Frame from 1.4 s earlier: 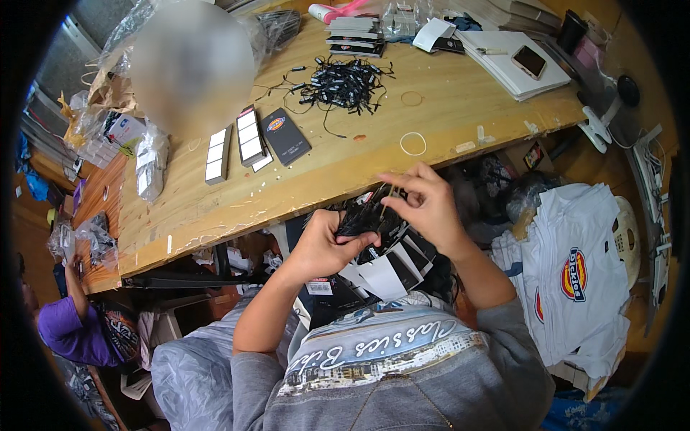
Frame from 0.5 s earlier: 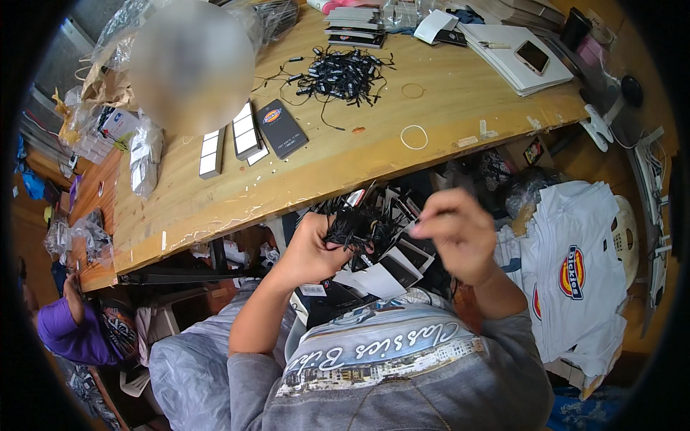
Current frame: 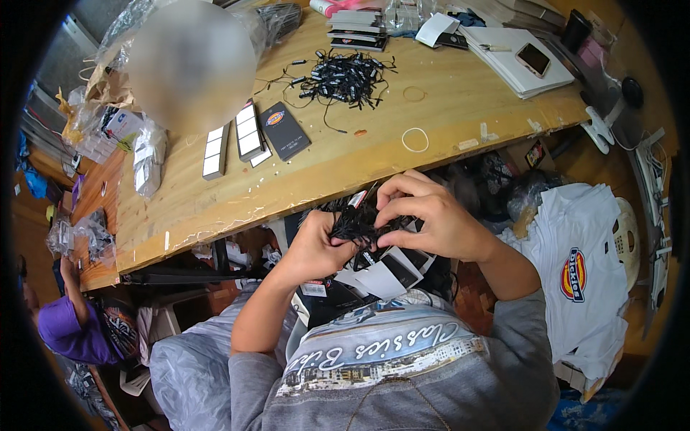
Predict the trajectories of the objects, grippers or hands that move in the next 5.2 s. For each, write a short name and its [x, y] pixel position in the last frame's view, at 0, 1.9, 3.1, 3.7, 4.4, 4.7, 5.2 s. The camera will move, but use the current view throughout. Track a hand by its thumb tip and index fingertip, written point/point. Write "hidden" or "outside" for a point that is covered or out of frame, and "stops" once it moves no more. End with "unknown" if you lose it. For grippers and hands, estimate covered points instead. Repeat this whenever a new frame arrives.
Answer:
bundle of hang tags with black strings: [362, 239] [364, 241] [352, 233] [345, 236] stops
thin yellow rubber band: hidden [385, 228] [374, 199] [363, 208] [351, 217] [351, 207] [343, 215]
left hand: [358, 243]/[368, 243] [365, 239]/[374, 237] [349, 219]/[350, 205] [349, 213]/[345, 210] [339, 206]/[338, 198] [339, 205]/[334, 209] [336, 205]/[322, 220]
right hand: [388, 236]/[387, 222] [399, 228]/[396, 220] [378, 206]/[374, 196] [361, 216]/[362, 202] [376, 231]/[375, 224] [384, 214]/[383, 199] [380, 231]/[372, 224]

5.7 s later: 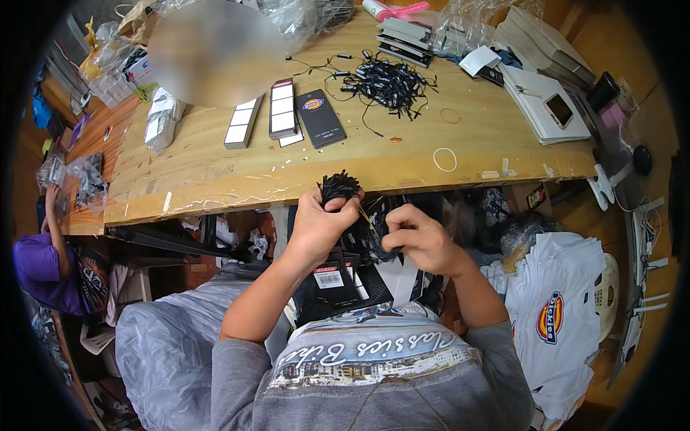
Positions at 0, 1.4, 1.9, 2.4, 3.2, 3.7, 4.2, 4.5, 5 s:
thin yellow rubber band: [365, 214] [375, 210] [383, 209] [384, 207] [382, 212] [371, 213] [376, 198] [372, 193] [373, 205]
left hand: [359, 201]/[358, 205] [363, 207]/[368, 204] [365, 207]/[368, 205] [366, 213]/[372, 207] [364, 209]/[367, 200] [364, 207]/[369, 204] [375, 206]/[356, 216] [386, 220]/[353, 221] [384, 227]/[373, 228]
right hand: [402, 248]/[390, 245] [412, 221]/[403, 201] [419, 201]/[419, 198] [413, 188]/[411, 181] [448, 205]/[427, 211] [382, 225]/[382, 219] [385, 199]/[379, 203] [382, 196]/[374, 198] [392, 219]/[379, 203]

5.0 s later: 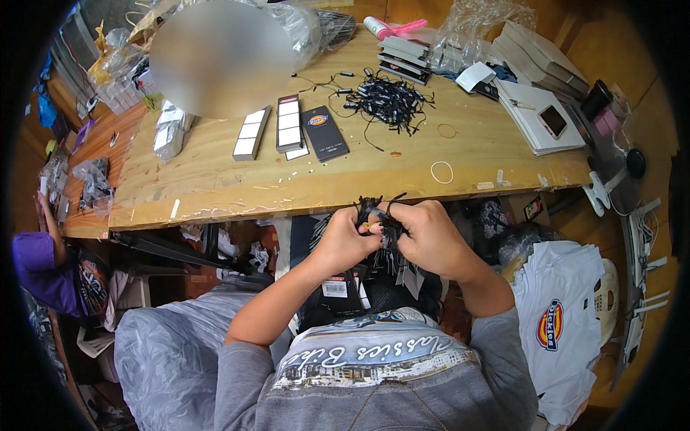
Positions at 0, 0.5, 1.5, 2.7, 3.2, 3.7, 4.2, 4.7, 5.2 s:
thin yellow rubber band: [374, 214] hidden hidden hidden hidden hidden hidden [449, 174] [474, 135]
left hand: [384, 236]/[374, 237] [390, 231]/[390, 222] [385, 231]/[383, 232] [380, 230]/[383, 228] [384, 232]/[383, 236] [379, 224]/[357, 233] [379, 223]/[362, 230] [376, 228]/[378, 225] [378, 226]/[377, 226]
right hand: [392, 227]/[380, 213] [412, 202]/[400, 203] [390, 226]/[397, 221] [386, 242]/[391, 211] [418, 224]/[413, 216] [426, 241]/[412, 236] [390, 229]/[388, 220] [446, 174]/[445, 175] [471, 145]/[475, 134]

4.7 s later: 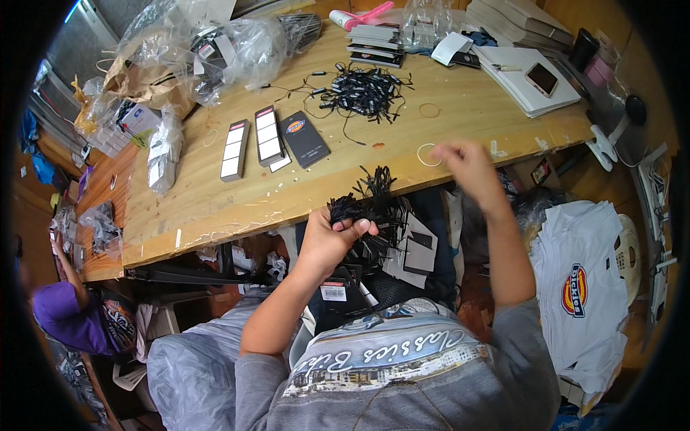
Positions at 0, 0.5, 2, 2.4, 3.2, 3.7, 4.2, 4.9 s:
bundle of hang tags with black strings: [373, 235] [374, 233] [370, 243] [369, 244] [369, 241] [367, 239] [364, 239] [342, 248]
thin yellow rubber band: [433, 157] [454, 110] [449, 101] [449, 101] [449, 101] [449, 101] [449, 101] hidden
left hand: [369, 224]/[370, 222] [371, 222]/[370, 222] [373, 224]/[365, 228] [376, 226]/[358, 232] [371, 226]/[338, 231] [366, 216]/[340, 227] [353, 222]/[339, 231] [297, 218]/[284, 235]
right hand: [436, 156]/[435, 157] [457, 121]/[459, 108] [381, 222]/[389, 222] [385, 224]/[390, 217] [396, 218]/[390, 216] [391, 219]/[383, 212] [394, 217]/[392, 209] [400, 223]/[397, 219]

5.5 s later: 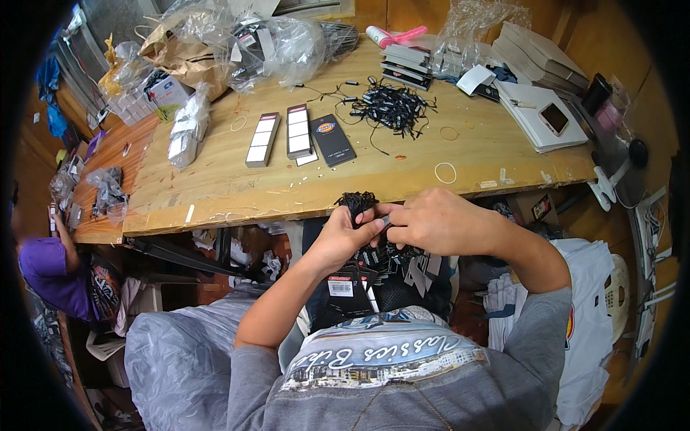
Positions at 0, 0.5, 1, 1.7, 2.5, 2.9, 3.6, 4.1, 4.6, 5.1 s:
bundle of hang tags with black strings: [375, 248] [376, 247] [376, 248] [378, 251] [378, 248] [377, 246] [381, 250] [396, 244] [386, 239] [363, 239]
left hand: [385, 220]/[384, 226] [381, 230]/[368, 226] [383, 230]/[387, 227] [381, 249]/[380, 246] [384, 216]/[386, 230] [373, 203]/[390, 227] [412, 241]/[385, 235] [419, 224]/[397, 237] [390, 202]/[393, 221] [364, 214]/[367, 226]
right hand: [403, 241]/[406, 234] [407, 228]/[403, 219] [399, 238]/[373, 222] [402, 247]/[382, 241] [416, 239]/[407, 229] [402, 241]/[400, 233] [406, 231]/[408, 222] [424, 214]/[428, 206] [415, 156]/[413, 145] [385, 245]/[386, 216]

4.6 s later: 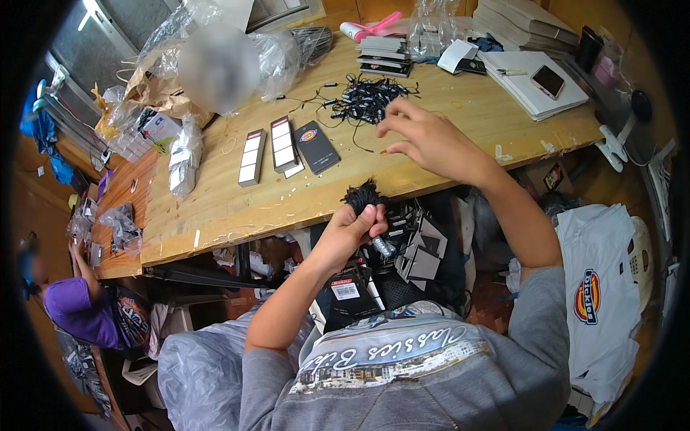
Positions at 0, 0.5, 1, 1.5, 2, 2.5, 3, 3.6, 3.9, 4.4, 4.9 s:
bundle of hang tags with black strings: [377, 239] [348, 244] [351, 240] [359, 232] [360, 231] [363, 227] [362, 221] [365, 233] stops
left hand: [375, 202]/[383, 220] [344, 220]/[352, 231] [335, 199]/[349, 217] [351, 193]/[361, 171] [365, 201]/[366, 183] [365, 175]/[359, 199] [358, 146]/[368, 160] [334, 207]/[340, 212] [344, 204]/[348, 204] [356, 182]/[368, 195] [351, 169]/[379, 182]
right hand: [393, 151]/[390, 140] [371, 248]/[369, 219] [380, 224]/[377, 203] [392, 196]/[384, 186] [364, 217]/[351, 208] [354, 203]/[349, 211] [349, 183]/[352, 203] [348, 188]/[353, 210] [349, 189]/[355, 211] [348, 197]/[351, 215] [346, 200]/[353, 220]

